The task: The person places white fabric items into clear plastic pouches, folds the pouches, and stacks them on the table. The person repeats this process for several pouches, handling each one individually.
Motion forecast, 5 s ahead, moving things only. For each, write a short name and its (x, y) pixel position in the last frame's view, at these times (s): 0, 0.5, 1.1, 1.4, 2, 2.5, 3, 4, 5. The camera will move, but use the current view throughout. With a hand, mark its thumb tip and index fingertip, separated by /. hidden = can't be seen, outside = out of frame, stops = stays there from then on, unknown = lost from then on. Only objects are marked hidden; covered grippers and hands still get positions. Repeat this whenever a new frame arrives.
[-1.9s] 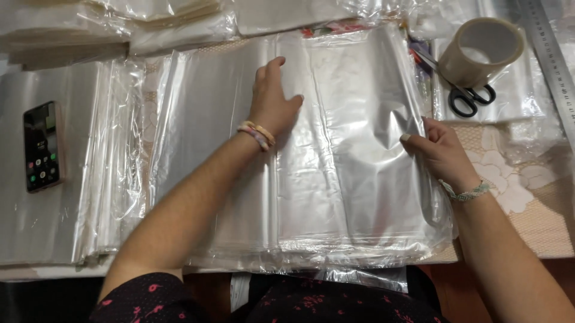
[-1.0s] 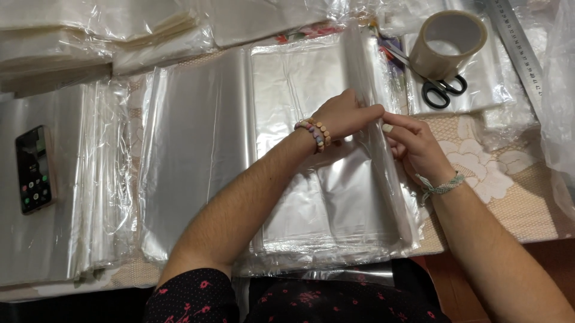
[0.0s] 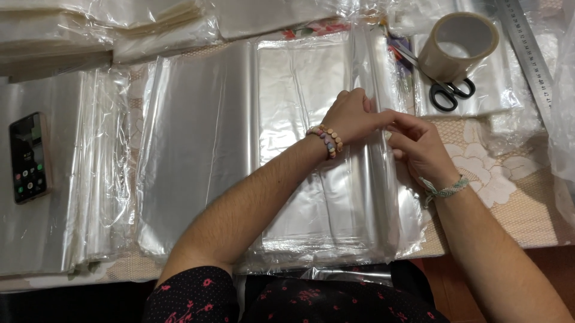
clear plastic pouch: (337, 148) (346, 147) (227, 152) (219, 154) (213, 153) (195, 153) stops
clear plastic pouch: hidden hidden hidden (331, 144) (334, 145) (335, 144) (339, 140) (335, 148) (340, 130)
left hand: (398, 119)/(368, 115) (349, 111)/(348, 110) (135, 130)/(132, 131) (161, 142)/(166, 120) (278, 117)/(260, 96) (260, 57)/(256, 63) (279, 34)/(271, 16) (347, 36)/(348, 26) (356, 31)/outside
right hand: (385, 137)/(380, 119) (396, 125)/(390, 112) (387, 138)/(384, 124) (389, 138)/(385, 124) (386, 137)/(381, 129) (388, 138)/(383, 129) (390, 139)/(383, 130) (407, 121)/(389, 119) (374, 90)/(414, 32)

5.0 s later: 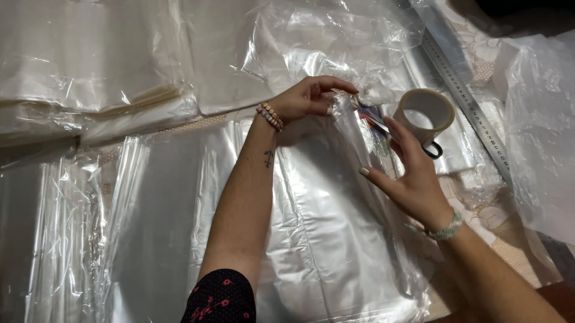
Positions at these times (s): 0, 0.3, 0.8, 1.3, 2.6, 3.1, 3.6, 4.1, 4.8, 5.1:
clear plastic pouch: (332, 206) (318, 202) (321, 204) (333, 215) (347, 217) (355, 218) (259, 230) (204, 247) (191, 251) (190, 248)
left hand: (334, 113)/(353, 88) (343, 109)/(352, 89) (342, 114)/(350, 89) (387, 173)/(345, 154) (340, 164)/(335, 166) (361, 173)/(344, 171) (200, 183)/(200, 180) (120, 215)/(121, 186) (269, 238)/(248, 199) (254, 153)/(236, 133)
right hand: (362, 172)/(389, 121) (344, 142)/(356, 108) (367, 132)/(362, 132) (352, 147)/(361, 143) (347, 168)/(349, 163) (345, 178)/(358, 170) (356, 180)/(361, 160) (355, 180)/(359, 157) stops

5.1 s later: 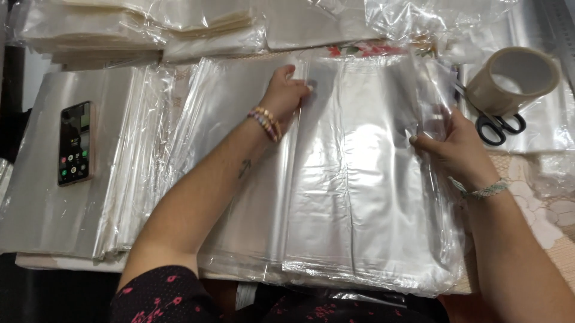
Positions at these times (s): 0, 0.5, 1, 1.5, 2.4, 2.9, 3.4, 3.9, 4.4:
left hand: (311, 91)/(298, 71) (352, 70)/(362, 65) (385, 77)/(398, 60) (380, 70)/(397, 66) (408, 74)/(416, 74) (442, 113)/(409, 112) (425, 115)/(406, 110) (400, 117)/(395, 97) (410, 110)/(401, 113)
right hand: (413, 139)/(423, 112) (427, 127)/(428, 115) (413, 125)/(429, 106) (416, 121)/(450, 79) (429, 113)/(430, 93) (426, 119)/(427, 92) (420, 128)/(433, 83) (420, 115)/(437, 88) (408, 120)/(436, 89)

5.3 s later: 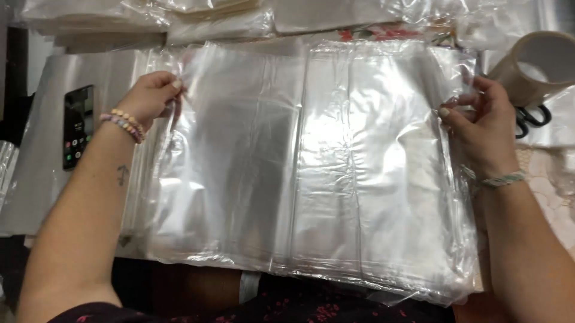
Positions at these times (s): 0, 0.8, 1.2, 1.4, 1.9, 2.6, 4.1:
clear plastic pouch: (279, 161) (270, 148) (275, 151) (284, 150) (253, 161) stops
clear plastic pouch: hidden (377, 165) (377, 163) (381, 164) (377, 167) (376, 160) (390, 163)
left hand: (181, 81)/(185, 89) (309, 150)/(305, 127) (322, 71)/(306, 54) (335, 68)/(317, 55) (346, 52)/(357, 45) (319, 63)/(326, 54) (430, 105)/(421, 101)
right hand: (443, 111)/(466, 81) (444, 110)/(462, 82) (443, 108)/(457, 83) (443, 107)/(457, 84) (456, 101)/(468, 82) (458, 104)/(462, 84) (414, 124)/(436, 91)

